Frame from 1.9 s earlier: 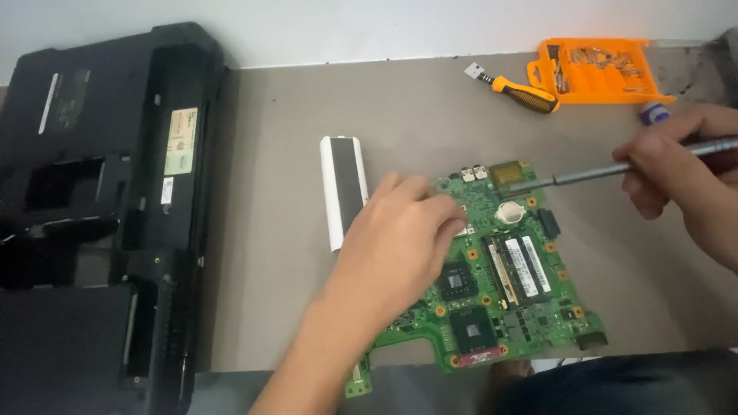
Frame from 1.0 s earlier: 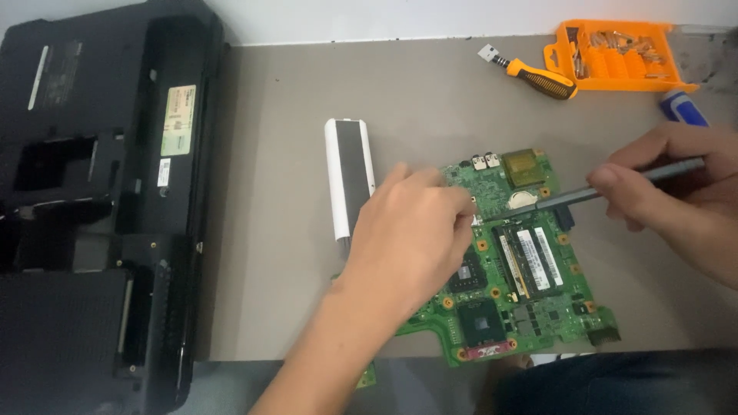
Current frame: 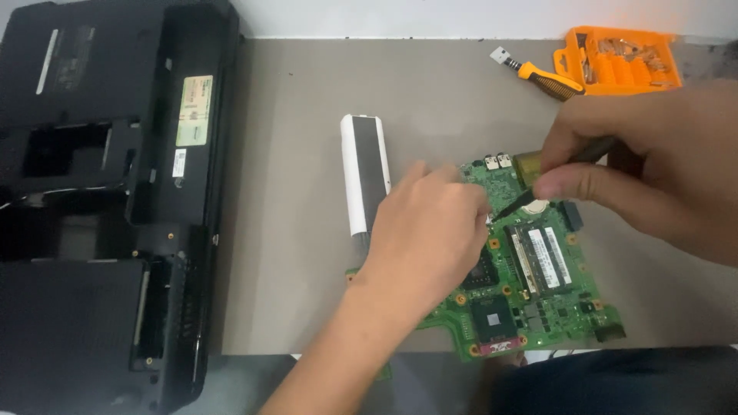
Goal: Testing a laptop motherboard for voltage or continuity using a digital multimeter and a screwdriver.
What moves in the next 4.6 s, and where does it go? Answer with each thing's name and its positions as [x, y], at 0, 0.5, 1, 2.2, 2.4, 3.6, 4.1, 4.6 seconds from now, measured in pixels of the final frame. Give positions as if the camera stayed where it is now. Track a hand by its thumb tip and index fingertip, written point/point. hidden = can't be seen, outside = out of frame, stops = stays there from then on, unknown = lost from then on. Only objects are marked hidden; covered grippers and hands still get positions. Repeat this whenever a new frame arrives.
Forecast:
slim grey metal screwdriver: [553, 180] [551, 185] [554, 181] [552, 185] [550, 192] [714, 150] [708, 185] [682, 203]
white and grey cleaning brush: [366, 176] [366, 176] [366, 176] [366, 176] [366, 176] [366, 176] [355, 127] [342, 144]
left hand: [464, 211]/[465, 233] [461, 213]/[457, 240] [466, 215]/[462, 238] [469, 211]/[468, 231] [469, 212]/[461, 236] [468, 188]/[456, 195] [363, 152]/[338, 112] [515, 237]/[469, 162]
right hand: [538, 183]/[555, 186] [524, 174]/[596, 183] [523, 197]/[566, 169] [510, 194]/[572, 189] [524, 182]/[593, 206] [673, 122]/outside [698, 153]/[688, 157] [647, 184]/[669, 185]

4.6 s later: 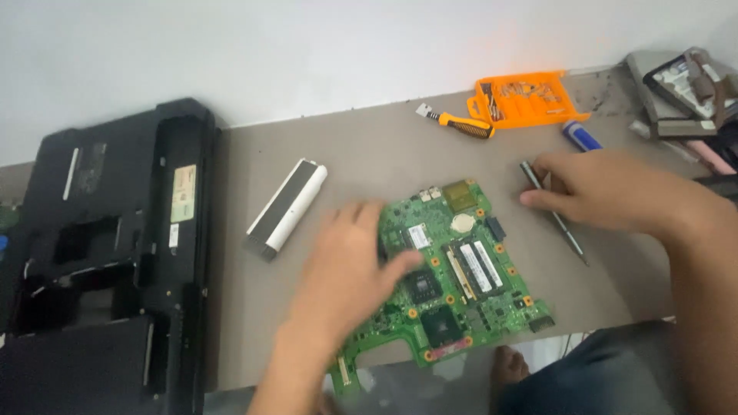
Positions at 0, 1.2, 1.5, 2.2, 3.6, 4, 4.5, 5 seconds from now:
green laptop motherboard: [436, 280] [437, 275] [440, 279] [462, 297] [460, 305] [469, 315] [473, 321] [475, 315]
slim grey metal screwdriver: [552, 211] [503, 186] [488, 178] stops
left hand: [425, 256]/[387, 205] [420, 236]/[387, 199] [426, 230]/[401, 195] [425, 230]/[429, 218] [411, 231]/[427, 217] [411, 245]/[420, 239] [415, 271]/[420, 265] [423, 249]/[428, 251]
right hand: [524, 200]/[547, 198] [441, 195]/[464, 170] [455, 183]/[461, 191] [507, 208]/[511, 205] [504, 204]/[507, 203] [494, 221]/[498, 218] [492, 228]/[498, 227] [499, 218]/[509, 210]

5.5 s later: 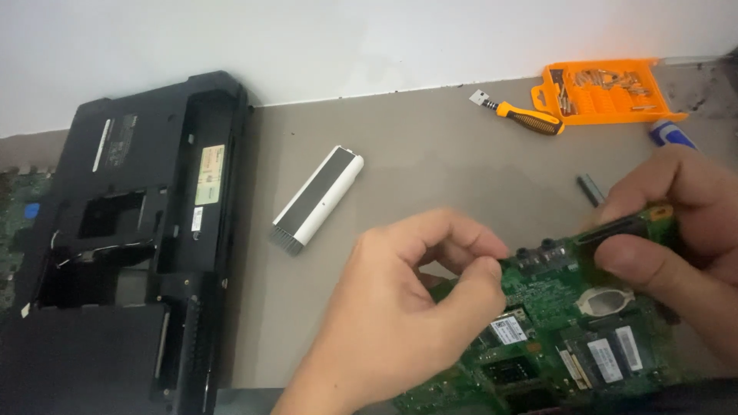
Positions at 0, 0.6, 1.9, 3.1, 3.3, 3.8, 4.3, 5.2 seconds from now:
green laptop motherboard: [540, 346] [537, 346] [651, 317] [578, 250] [560, 256] [546, 211] [548, 190] [544, 188]
white and grey cleaning brush: [317, 199] [317, 199] [317, 199] [317, 199] [317, 199] [317, 199] [303, 165] [531, 336]
left hand: [489, 266]/[506, 268] [462, 267]/[492, 239] unknown
right hand: [598, 238]/[606, 227] [619, 223]/[619, 204] outside outside/[671, 251] outside/[650, 243] [707, 222]/[690, 199] [662, 219]/[665, 193] [638, 256]/[634, 222]

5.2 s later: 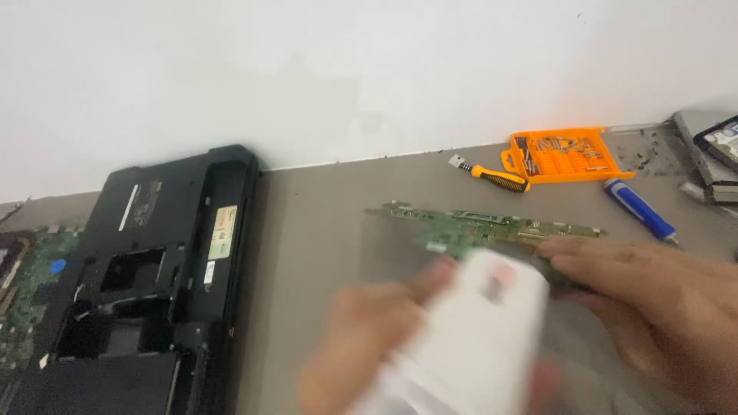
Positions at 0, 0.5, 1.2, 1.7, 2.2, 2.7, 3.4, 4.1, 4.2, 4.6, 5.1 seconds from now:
green laptop motherboard: [496, 234] [500, 237] [485, 248] [499, 273] [493, 286] [480, 312] [472, 322] [458, 286] [466, 297] [464, 277] [447, 296]
white and grey cleaning brush: [473, 340] [376, 307] [367, 304] [432, 296] [402, 266] [425, 268] [423, 260] [532, 335] [511, 314] [520, 327] [395, 258]
left hand: [433, 343]/[443, 326] [464, 322]/[392, 271] [446, 285]/[358, 239] [464, 300]/[434, 259] [441, 284]/[405, 244] [450, 287]/[417, 245] [441, 279]/[420, 241] [551, 379]/[536, 315] [533, 355]/[522, 296] [554, 379]/[520, 314] [421, 287]/[392, 246]
right hand: [569, 285]/[560, 258] [563, 283]/[549, 242] [546, 333]/[550, 287] [532, 354]/[527, 348] [491, 378]/[495, 376] [449, 396]/[460, 384] [540, 304]/[567, 301] [556, 329]/[579, 317] [554, 331]/[578, 316] [550, 334]/[552, 277] [539, 333]/[574, 303]

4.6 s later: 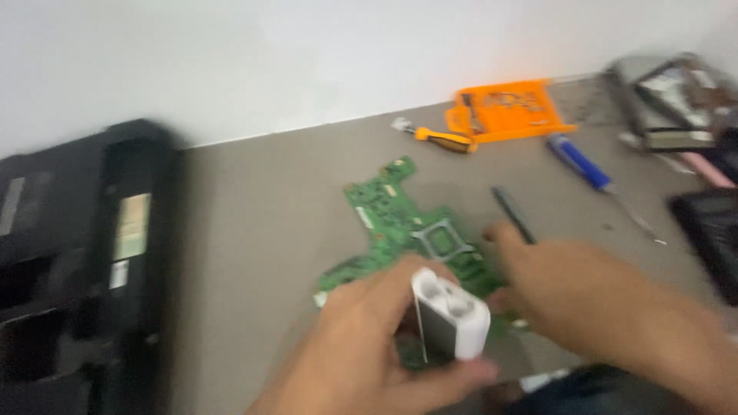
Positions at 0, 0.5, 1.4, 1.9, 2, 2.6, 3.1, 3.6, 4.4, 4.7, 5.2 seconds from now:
green laptop motherboard: [409, 254] [392, 276] [390, 283] stops
white and grey cleaning brush: [447, 319] [302, 255] [253, 292] [248, 291] [247, 292] [250, 297] stops
black digital multimeter: [710, 236] [710, 236] [710, 236] [710, 236] [710, 236] [736, 228] outside [609, 346] [545, 290] [531, 274] [508, 250]
left hand: [486, 369]/[452, 301] [351, 277]/[317, 233] [282, 250]/[218, 266] [274, 256]/[218, 278] [273, 257]/[218, 280] [268, 261]/[217, 286] [261, 265]/[214, 290] [260, 262]/[212, 285] [262, 261]/[217, 285] [261, 259]/[214, 281] [257, 251]/[201, 272]
right hand: [492, 306]/[493, 247] [480, 309]/[513, 273] [689, 413]/[699, 414] [637, 353]/[630, 352] [650, 351]/[640, 351] outside outside outside [712, 408]/outside [690, 371]/[670, 376] [657, 354]/[639, 327]

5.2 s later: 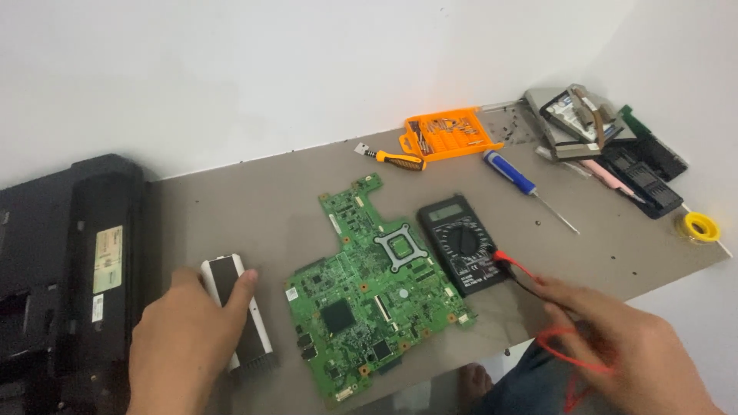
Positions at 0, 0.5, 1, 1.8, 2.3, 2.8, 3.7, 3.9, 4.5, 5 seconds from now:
black test probe with lead: [506, 356] [506, 356] hidden hidden hidden [575, 319] [577, 312] [528, 307] [344, 233] [388, 247]
red test probe with lead: hidden hidden [637, 338] [644, 345] outside hidden hidden outside [431, 296] [416, 233]
left hand: [249, 265]/[191, 293] [257, 271]/[187, 290] [266, 267]/[203, 262] [294, 255]/[263, 236] [504, 327]/[495, 311] [588, 338]/[605, 353] outside/[542, 365] [551, 372]/[514, 310] [380, 272]/[385, 251] [416, 266]/[414, 262]
right hand: [579, 309]/[566, 292] [632, 360]/[602, 323] [615, 349]/[623, 327] [689, 287]/[621, 284] outside outside [577, 351]/[542, 360] [525, 357]/[496, 362] [436, 228]/[414, 207] [426, 230]/[400, 232]

